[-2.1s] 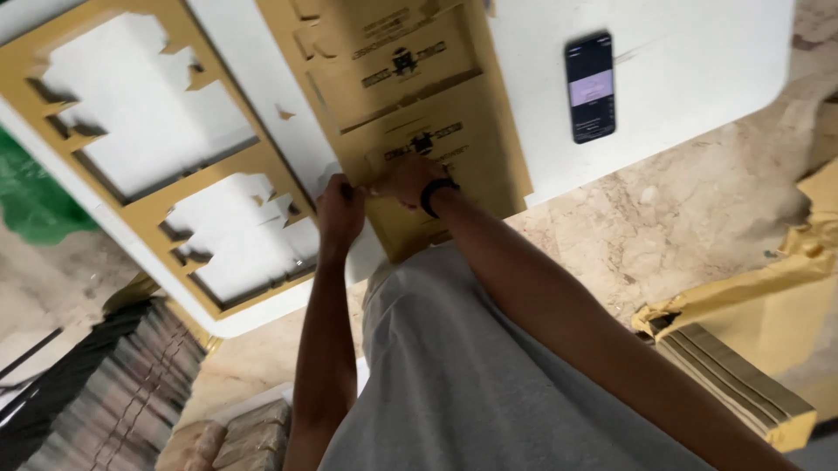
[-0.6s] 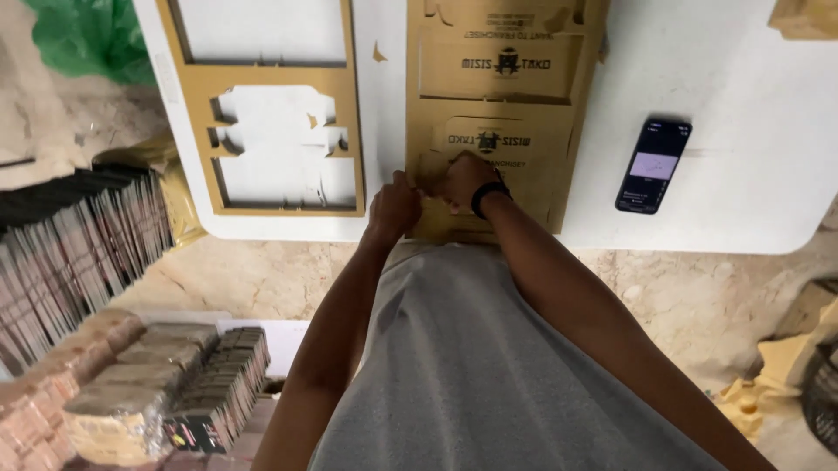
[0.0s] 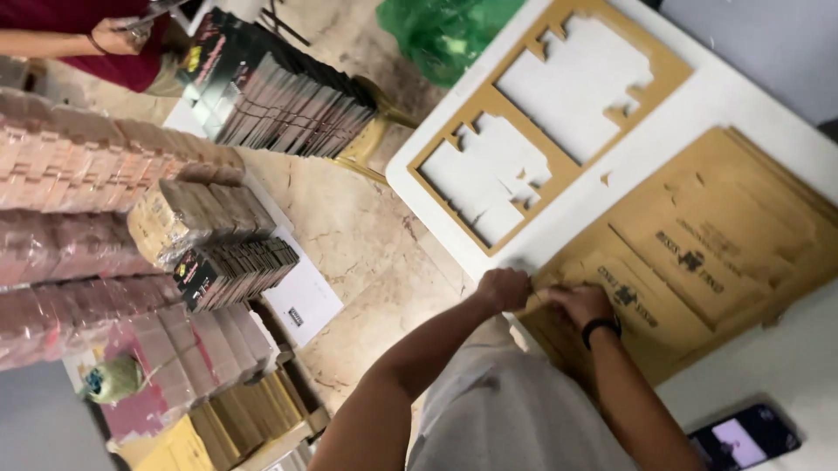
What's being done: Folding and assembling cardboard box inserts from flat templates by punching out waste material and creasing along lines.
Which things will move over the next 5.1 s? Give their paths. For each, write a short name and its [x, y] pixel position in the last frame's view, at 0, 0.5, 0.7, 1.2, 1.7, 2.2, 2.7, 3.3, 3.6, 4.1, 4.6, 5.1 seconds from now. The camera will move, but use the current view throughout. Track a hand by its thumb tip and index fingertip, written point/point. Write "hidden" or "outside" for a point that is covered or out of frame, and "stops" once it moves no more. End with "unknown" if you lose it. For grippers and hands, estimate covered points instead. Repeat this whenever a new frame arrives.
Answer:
die-cut brown cardboard sheet frames: [651, 272] [659, 273] [661, 277] [653, 274] [654, 272] [659, 279] [658, 279] [676, 282] [654, 276] [642, 288] [637, 273] [638, 274]
left hand: [526, 293]/[518, 290] [560, 287]/[538, 284] [574, 273]/[565, 283] [571, 299]/[551, 299] [582, 274]/[565, 251] [599, 271]/[590, 259] [574, 260]/[568, 251] [619, 285]/[626, 274] [567, 270]/[542, 236] [516, 324]/[502, 317] [534, 319]/[523, 311] [533, 325]/[528, 323]
right hand: [536, 295]/[553, 310] [562, 291]/[557, 302] [572, 274]/[564, 297] [567, 273]/[571, 287] [565, 304]/[567, 313] [567, 307]/[571, 327] [585, 267]/[581, 277] [603, 272]/[594, 282] [593, 260]/[581, 280] [509, 214]/[504, 217] [532, 214]/[528, 211] [635, 312]/[633, 307]

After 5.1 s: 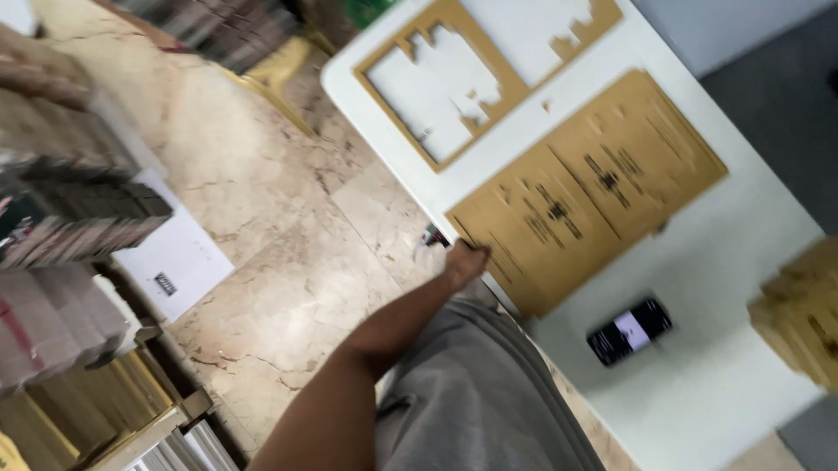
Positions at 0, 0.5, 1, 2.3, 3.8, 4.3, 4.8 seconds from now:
left hand: [487, 250]/[478, 251] [485, 249]/[475, 253] [480, 247]/[472, 256] [496, 281]/[487, 285] [524, 283]/[583, 260] [545, 285]/[591, 256] [593, 250]/[598, 187]
right hand: [587, 223]/[583, 220] [548, 239]/[549, 237] [492, 257]/[503, 275] [505, 263]/[515, 276] [545, 306]/[530, 314] [558, 307]/[552, 312] [596, 255]/[589, 268]

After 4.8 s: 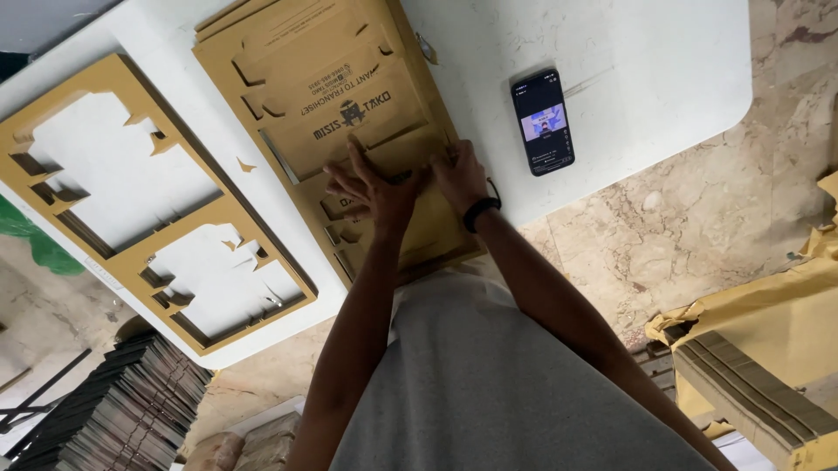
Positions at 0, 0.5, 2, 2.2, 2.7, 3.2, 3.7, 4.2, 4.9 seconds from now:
left hand: [424, 164]/[347, 143] [422, 161]/[342, 145] [440, 180]/[357, 157] [440, 177]/[358, 155] [427, 169]/[359, 155] [424, 183]/[354, 158] [436, 188]/[354, 155] [429, 190]/[360, 156] [415, 175]/[353, 157]
right hand: [431, 158]/[446, 153] [441, 157]/[443, 158] [455, 179]/[453, 173] [454, 188]/[454, 181] [445, 193]/[471, 204] [441, 198]/[464, 212] [442, 197]/[462, 215] [449, 187]/[448, 207] [416, 175]/[431, 182]

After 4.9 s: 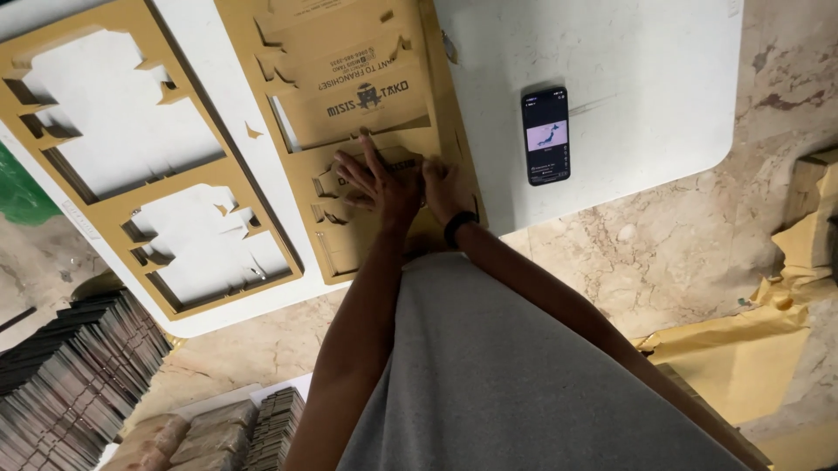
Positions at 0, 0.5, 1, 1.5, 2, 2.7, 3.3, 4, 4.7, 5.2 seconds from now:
die-cut brown cardboard sheet frames: [372, 136] [371, 136] [365, 150] [370, 149] [384, 178] [418, 283] [267, 315] [73, 283] [144, 189] [178, 176]
left hand: [418, 163]/[360, 135] [417, 165]/[358, 135] [332, 176]/[297, 135] [326, 194]/[308, 163] [333, 218]/[310, 191] [358, 359]/[319, 341] [204, 387]/[131, 364] [26, 340]/outside [101, 231]/[57, 205] [145, 217]/[112, 194]
right hand: [419, 162]/[431, 172] [435, 150]/[429, 168] [433, 171]/[420, 174] [450, 153]/[447, 156] [473, 173]/[471, 175] [515, 230]/[541, 160] [374, 272]/[356, 233] [204, 263]/[176, 211] [218, 192]/[213, 150] [250, 175]/[243, 144]

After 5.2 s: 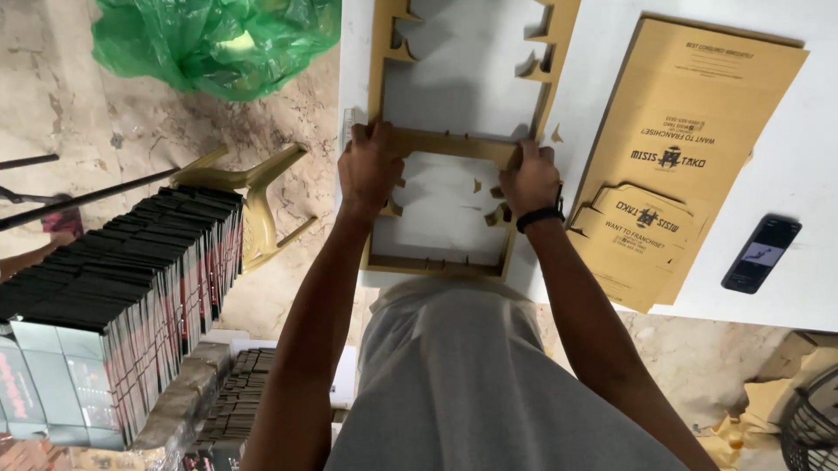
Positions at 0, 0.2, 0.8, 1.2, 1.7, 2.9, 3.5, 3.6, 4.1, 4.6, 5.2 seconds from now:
bunch of printed cardboard box blanks: [632, 245] [632, 245] [631, 242] [612, 234] [625, 262] [811, 314] outside outside outside stops
printed brown cardboard template sheets: [665, 170] [665, 170] [665, 170] [665, 170] [665, 170] [665, 170] [665, 170] [665, 170] [665, 170] [668, 175] [683, 186]
left hand: [393, 164]/[385, 130] [395, 165]/[386, 132] [454, 195]/[447, 152] [569, 273]/[547, 239] [591, 288]/[582, 279] [797, 317]/outside [574, 278]/[546, 254] [558, 285]/[531, 264] [556, 279]/[533, 264] [557, 274]/[537, 258] [580, 281]/[562, 270]
right hand: [509, 173]/[522, 144] [507, 173]/[521, 143] [582, 214]/[603, 192] [641, 278]/[675, 267] [675, 296]/[673, 270] [797, 324]/[817, 289] outside outside outside [684, 295]/[685, 269] [690, 290]/[691, 272]

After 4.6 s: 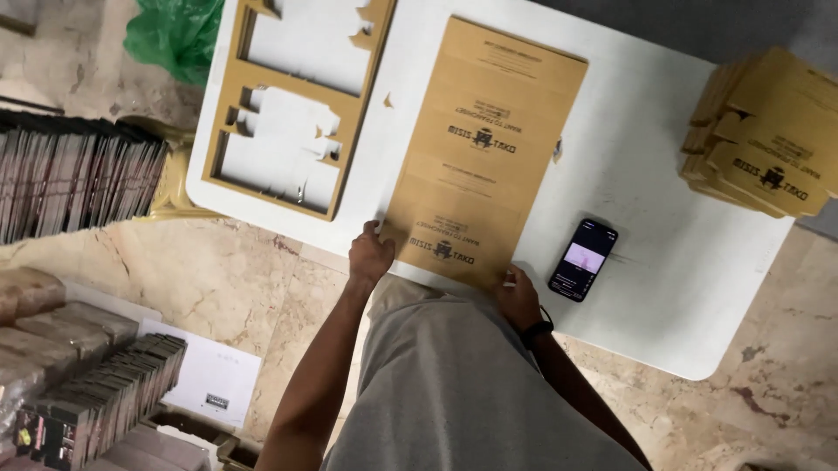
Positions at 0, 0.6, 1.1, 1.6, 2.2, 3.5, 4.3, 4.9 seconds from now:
printed brown cardboard template sheets: [481, 157] [477, 156] [469, 158] [490, 147] [488, 162] [473, 170] stops
left hand: [386, 241]/[375, 226] [392, 239]/[390, 236] [389, 211]/[391, 205] [397, 160]/[392, 122] [416, 159]/[419, 171] [382, 198]/[383, 151] [402, 223]/[391, 226] [398, 215]/[391, 219]
right hand: [494, 280]/[508, 264] [495, 272]/[513, 268] [547, 264]/[542, 260] [545, 188]/[550, 183] [533, 195]/[534, 209] [538, 249]/[551, 232] [398, 206]/[401, 224] [410, 220]/[410, 237]

